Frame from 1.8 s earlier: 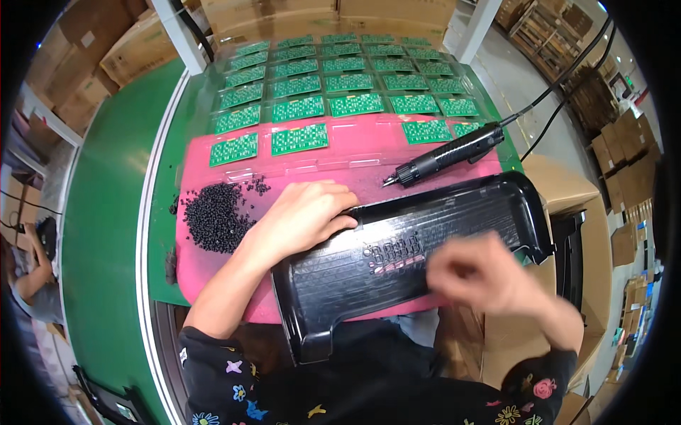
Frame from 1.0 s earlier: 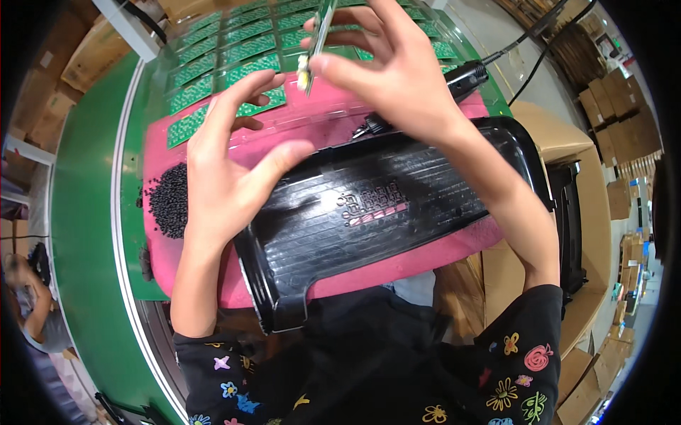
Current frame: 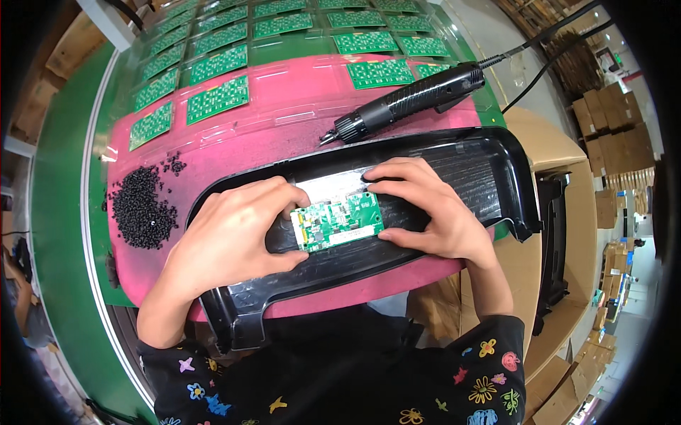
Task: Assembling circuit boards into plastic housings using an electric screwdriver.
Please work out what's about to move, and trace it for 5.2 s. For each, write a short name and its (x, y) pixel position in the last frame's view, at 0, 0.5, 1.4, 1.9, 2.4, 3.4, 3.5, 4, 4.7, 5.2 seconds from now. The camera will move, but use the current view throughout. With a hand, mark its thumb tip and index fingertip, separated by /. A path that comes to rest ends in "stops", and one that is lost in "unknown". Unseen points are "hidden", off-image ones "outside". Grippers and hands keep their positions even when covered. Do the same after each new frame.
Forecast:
black electric screwdriver: (410, 101) (410, 101) (410, 101) (396, 70) (417, 118) (420, 185) (415, 184) (411, 196) (419, 204) (481, 167)
left hand: (293, 253)/(301, 202) (298, 253)/(307, 203) (238, 170)/(235, 140) (182, 168)/(188, 151) (269, 183)/(272, 166) (295, 206)/(290, 183) (294, 206)/(288, 182) (296, 213)/(293, 188) (302, 217)/(302, 193) (289, 216)/(295, 204)
right hand: (390, 235)/(376, 188) (393, 234)/(379, 188) (461, 157)/(479, 107) (414, 39)/(456, 10) (531, 59)/(463, 24) (582, 232)/(546, 151) (580, 243)/(547, 157) (568, 270)/(544, 180) (557, 294)/(545, 200) (594, 202)/(539, 136)

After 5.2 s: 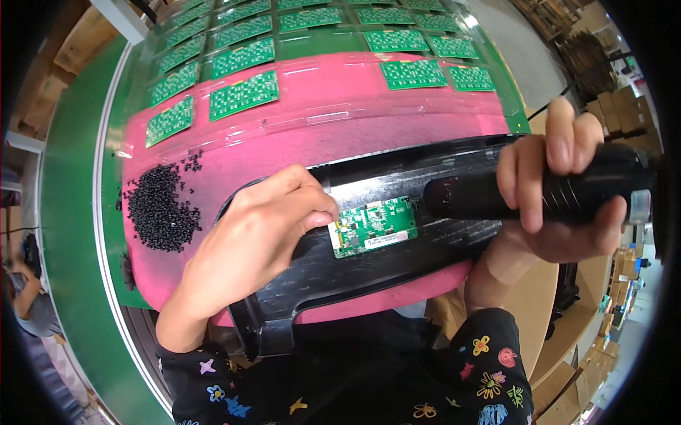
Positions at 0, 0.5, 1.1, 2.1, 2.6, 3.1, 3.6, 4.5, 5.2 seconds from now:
black electric screwdriver: (532, 191) (525, 183) (509, 200) (515, 217) (527, 184) (526, 186) (516, 182) (480, 239) (434, 227)
left hand: (323, 222)/(330, 210) (321, 236)/(327, 226) (328, 232)/(348, 207) (330, 229)/(343, 220) (327, 224)/(325, 219) (339, 261)/(335, 247) (326, 251)/(325, 244) (340, 228)/(336, 213) (286, 176)/(317, 170)
right hand: (619, 226)/(576, 158) (588, 195)/(526, 131) (613, 217)/(574, 164) (605, 278)/(586, 202) (595, 197)/(535, 127) (579, 202)/(522, 135) (545, 215)/(490, 145) (587, 296)/(561, 226) (498, 271)/(429, 170)

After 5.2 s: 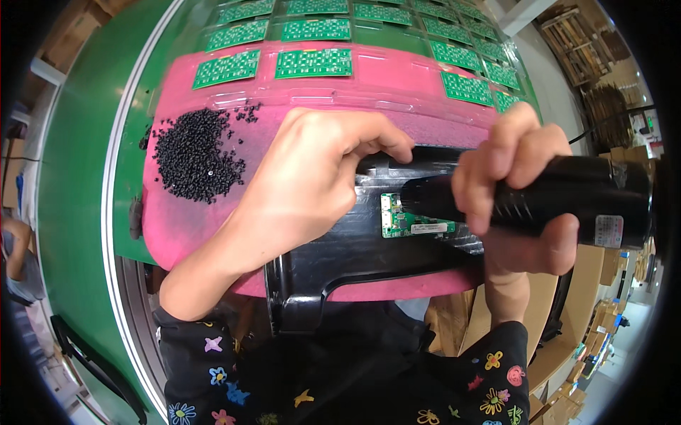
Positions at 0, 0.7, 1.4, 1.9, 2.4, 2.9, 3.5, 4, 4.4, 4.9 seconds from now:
black plastic housing: (394, 239) (394, 239) (394, 239) (394, 239) (394, 239) (394, 239) (394, 239) (394, 239) (394, 239) (421, 223)
black electric screwdriver: (521, 200) (533, 221) (529, 233) (518, 208) (525, 225) (514, 266) (556, 262) (562, 232) (558, 220) (535, 162)
left hand: (362, 146)/(395, 146) (385, 185)/(430, 156) (401, 213)/(437, 174) (388, 199)/(397, 182) (389, 153)/(395, 154) (393, 192)/(393, 176) (399, 218)/(401, 202) (394, 207)/(367, 132) (351, 151)/(359, 118) (349, 160)/(357, 134)
right hand: (574, 222)/(517, 160) (618, 288)/(607, 220) (604, 304)/(592, 226) (619, 235)/(587, 175) (595, 263)/(540, 194) (479, 363)/(464, 267) (623, 342)/(616, 257) (609, 256)/(570, 203) (597, 247)/(552, 196) (578, 126)/(551, 118)

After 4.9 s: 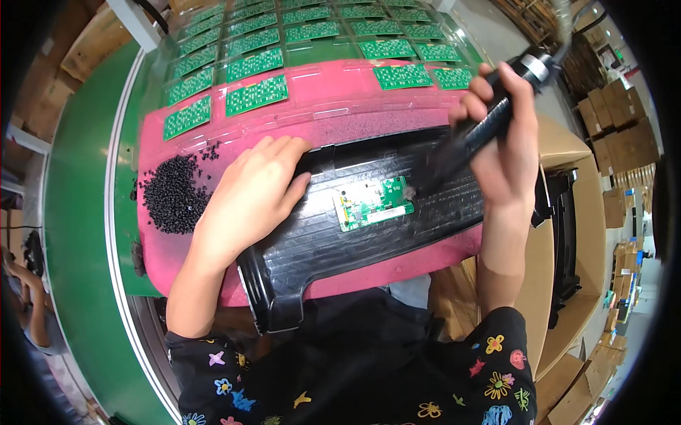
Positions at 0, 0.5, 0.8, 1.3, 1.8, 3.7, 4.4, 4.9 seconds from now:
black plastic housing: (378, 210) (422, 208) (132, 228) (80, 266) (81, 312) stops
black plastic housing: (564, 242) (564, 242) (565, 247) (580, 242) (615, 149) (394, 219) (391, 219) (382, 223)
green circuit board: (375, 203) (378, 212) (126, 204) (99, 260) (83, 312) stops
green circuit board: (402, 76) (402, 76) (402, 76) (402, 76) (402, 76) (395, 76) (400, 65) (376, 129)
black electric screwdriver: (484, 122) (425, 98) stops
left hand: (300, 170)/(300, 146) (282, 184)/(293, 167) (82, 263)/(71, 252) (72, 302)/(66, 298) (87, 217)/(72, 186) (319, 184)/(312, 170) (318, 182)/(316, 166) (339, 240)/(367, 147)
right hand: (506, 69)/(479, 73) (605, 167)/(591, 203) (571, 223)/(574, 225) (595, 250)/(594, 249) (642, 251)/(644, 239) (414, 94)/(391, 58) (404, 54)/(401, 45) (411, 119)/(379, 85)

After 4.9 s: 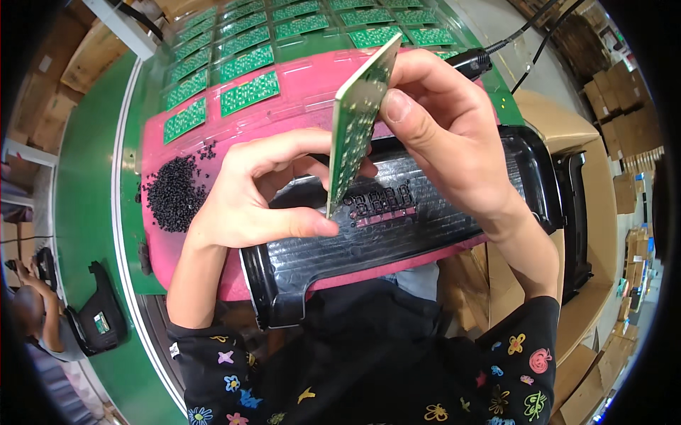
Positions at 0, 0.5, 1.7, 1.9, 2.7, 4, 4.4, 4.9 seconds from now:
green circuit board: (360, 119) (395, 165) (369, 199) (363, 197) (346, 187) stops
black electric screwdriver: (452, 70) (452, 70) (452, 70) (452, 70) (351, 42) (428, 155) (421, 80) (408, 69)
left hand: (332, 235)/(355, 138) (338, 211)/(341, 139) (331, 231)/(328, 184) (330, 216)/(322, 177) (199, 150)/(195, 142) (312, 189)/(315, 170) (312, 190)/(313, 180) (319, 214)/(315, 198)
right hand: (392, 104)/(357, 72) (440, 205)/(440, 119) (413, 222)/(406, 171) (420, 209)/(421, 153) (381, 27)/(381, 25) (558, 254)/(457, 50) (497, 76)/(448, 54) (445, 76)/(421, 65)

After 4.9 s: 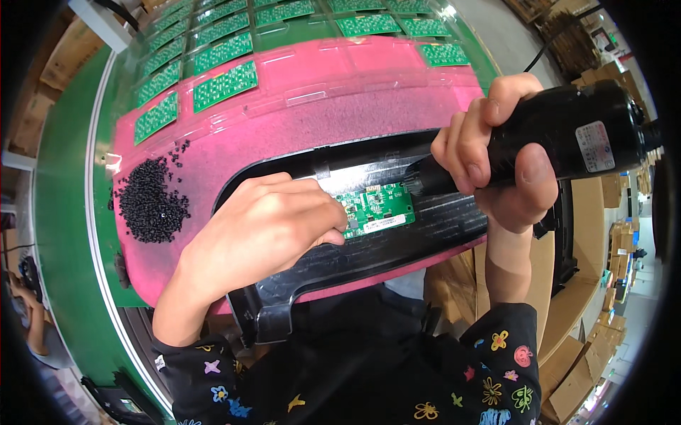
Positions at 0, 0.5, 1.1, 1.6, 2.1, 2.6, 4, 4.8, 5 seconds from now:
black electric screwdriver: (521, 147) (518, 147) (514, 215) (515, 211) (502, 203) (475, 153) (517, 199) (473, 223) (486, 234)
left hand: (334, 242)/(329, 225) (323, 238)/(324, 222) (350, 227)/(342, 204) (348, 209)/(337, 183) (329, 188)/(325, 179) (308, 166)/(309, 154) (322, 206)/(326, 197) (322, 202)/(319, 192) (326, 215)/(320, 203)

